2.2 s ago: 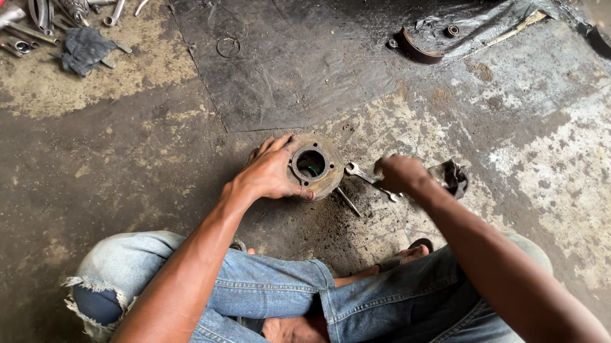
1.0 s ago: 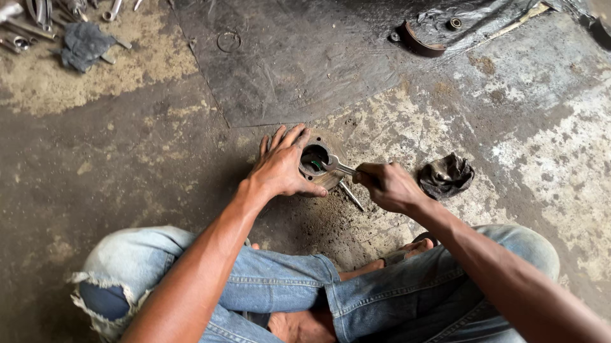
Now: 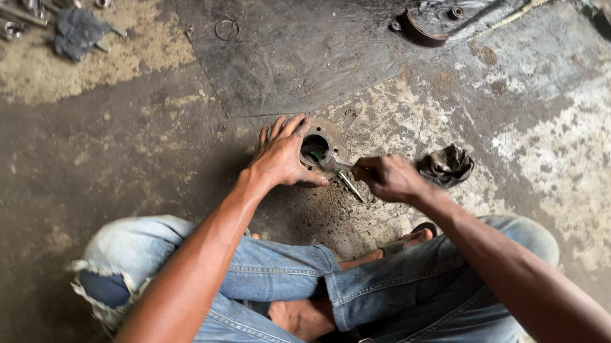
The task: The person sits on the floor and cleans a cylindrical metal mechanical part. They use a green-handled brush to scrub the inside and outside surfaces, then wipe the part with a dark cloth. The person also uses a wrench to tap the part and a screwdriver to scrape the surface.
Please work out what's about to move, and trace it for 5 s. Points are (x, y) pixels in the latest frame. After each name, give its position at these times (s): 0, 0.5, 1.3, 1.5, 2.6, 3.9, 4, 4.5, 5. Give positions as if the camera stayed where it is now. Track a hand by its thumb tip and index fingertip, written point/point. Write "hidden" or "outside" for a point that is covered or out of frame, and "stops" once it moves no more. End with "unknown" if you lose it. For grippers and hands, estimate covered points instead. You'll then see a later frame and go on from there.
silver open-end wrench: (351, 169) (371, 137) (357, 162) (357, 162) (357, 161) (345, 165) (367, 138) (350, 157) (344, 161)
left hand: (322, 190)/(303, 119) (321, 191)/(302, 120) (320, 191)/(303, 122) (320, 190)/(302, 122) (319, 191)/(300, 123) (334, 186)/(302, 121) (322, 192)/(304, 121) stops
right hand: (365, 166)/(355, 171) (374, 162)/(359, 164) (369, 156)/(365, 162) (364, 151)/(367, 162) (370, 155)/(371, 170) (352, 164)/(357, 182) (367, 150)/(367, 166) (352, 158)/(364, 177) (356, 153)/(358, 168)

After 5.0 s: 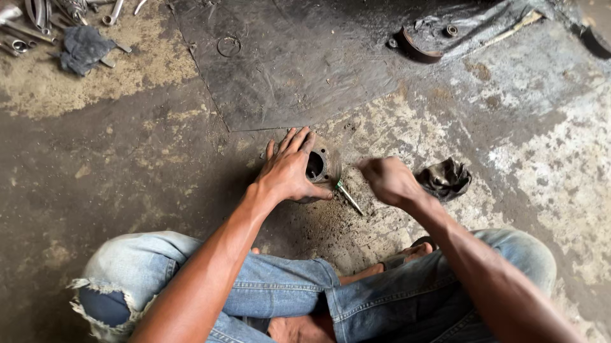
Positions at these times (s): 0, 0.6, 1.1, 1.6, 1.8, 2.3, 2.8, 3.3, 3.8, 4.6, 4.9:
silver open-end wrench: (349, 175) (342, 179) (350, 176) (362, 164) (359, 162) (373, 176) (369, 200) stops
dark greasy cloth: (444, 179) (444, 179) (444, 179) (444, 179) (444, 179) (444, 179) (395, 147) (345, 111) (306, 153) (355, 151) (334, 171)
left hand: (328, 201)/(308, 131) (328, 201)/(307, 132) (333, 200)/(312, 132) (330, 199)/(308, 132) (330, 200)/(309, 131) (327, 203)/(307, 133) (316, 209)/(302, 135) (322, 209)/(303, 137) (308, 212)/(296, 165) (304, 210)/(302, 137) (307, 205)/(305, 134)
right hand: (359, 166)/(361, 180) (357, 175)/(359, 188) (358, 174)/(362, 189) (360, 175)/(359, 184) (362, 182)/(359, 189) (384, 171)/(389, 179) (386, 153)/(387, 131) (347, 129)/(337, 128) (319, 177)/(304, 146) (366, 159)/(350, 150) (323, 199)/(309, 193)

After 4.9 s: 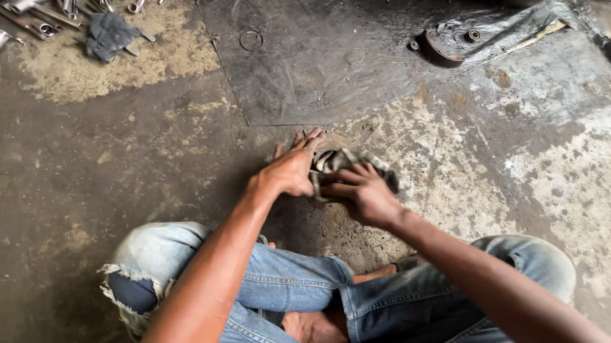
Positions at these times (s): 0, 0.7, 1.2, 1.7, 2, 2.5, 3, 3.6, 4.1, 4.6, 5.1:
finned metal engine cylinder: (323, 164) (329, 167) (316, 183) (297, 173) (298, 170) (304, 157) (294, 151) (291, 150) stops
silver open-end wrench: (384, 200) (384, 200) (384, 200) (395, 185) (407, 146) (384, 150) (386, 126) (341, 146) (332, 158) (353, 135) (377, 109)
dark greasy cloth: (351, 170) (377, 182) (424, 179) (432, 176) stops
left hand: (318, 203)/(319, 132) (337, 196)/(305, 128) (327, 216)/(320, 146) (283, 198)/(294, 131) (288, 196)/(294, 127) (319, 147)/(299, 120) (281, 123)/(272, 153) (284, 124)/(269, 149) (282, 125)/(267, 150) (286, 133)/(282, 125) (287, 132)/(286, 125)
right hand: (335, 197)/(322, 191) (377, 171)/(371, 170) (377, 186)/(387, 185) (380, 183)/(378, 183) (383, 160)/(379, 161) (375, 156)/(372, 153) (370, 149)/(364, 141) (352, 158)/(341, 160) (344, 158)/(338, 149) (352, 152)/(348, 168) (365, 131)/(355, 129)

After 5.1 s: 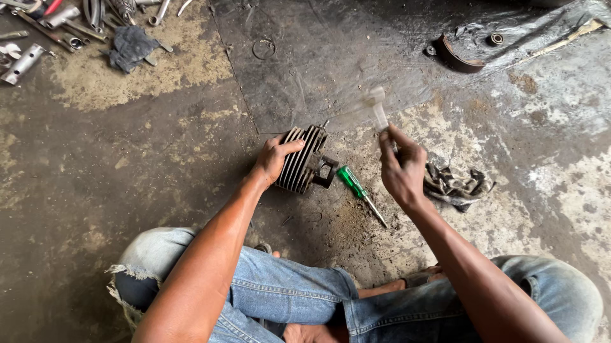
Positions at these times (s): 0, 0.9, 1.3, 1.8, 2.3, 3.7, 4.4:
finned metal engine cylinder: (302, 160) (300, 162) (300, 159) (301, 162) (300, 193) (308, 191) (305, 189)
silver open-end wrench: (384, 124) (341, 168) (372, 179) (408, 192) hidden (392, 182) (392, 182)
green-handled screwdriver: (362, 195) (362, 195) (362, 195) (362, 195) (393, 161) (325, 142) (311, 187)
left hand: (300, 144)/(300, 135) (300, 146)/(302, 139) (300, 143)/(303, 141) (316, 160)/(295, 135) (314, 180)/(294, 179) (309, 162)/(296, 162) (313, 153)/(299, 171)
right hand: (378, 143)/(369, 140) (355, 170)/(349, 164) (354, 170)/(344, 168) (371, 185)/(375, 173) (394, 147)/(390, 146) (344, 108)/(337, 137) (316, 173)/(318, 193)

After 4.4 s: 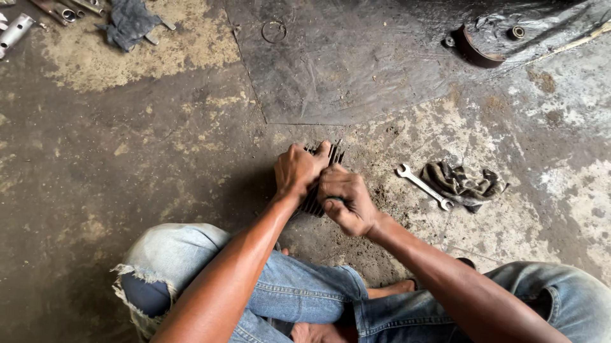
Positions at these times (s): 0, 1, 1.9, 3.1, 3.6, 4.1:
green-handled screwdriver: (331, 186) (381, 124) (353, 137) (351, 150) (354, 142) (352, 144)
right hand: (338, 171)/(337, 191) (423, 72)/(404, 105) (373, 72)/(367, 95) (367, 103)/(359, 129) (360, 87)/(357, 111) (372, 82)/(367, 112)

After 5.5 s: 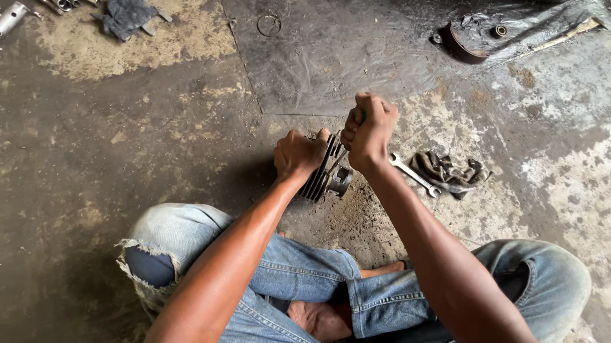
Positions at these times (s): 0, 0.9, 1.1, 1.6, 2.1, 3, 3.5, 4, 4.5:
green-handled screwdriver: (347, 148) (350, 143) (347, 146) (364, 132) (346, 151) (335, 163) (336, 155) (368, 135) (348, 140)
right hand: (362, 98)/(367, 118) (368, 94)/(371, 114) (374, 97)/(368, 122) (394, 89)/(396, 112) (360, 103)/(361, 121) (355, 109)/(349, 135) (348, 103)/(343, 130) (409, 72)/(398, 106) (363, 88)/(354, 115)

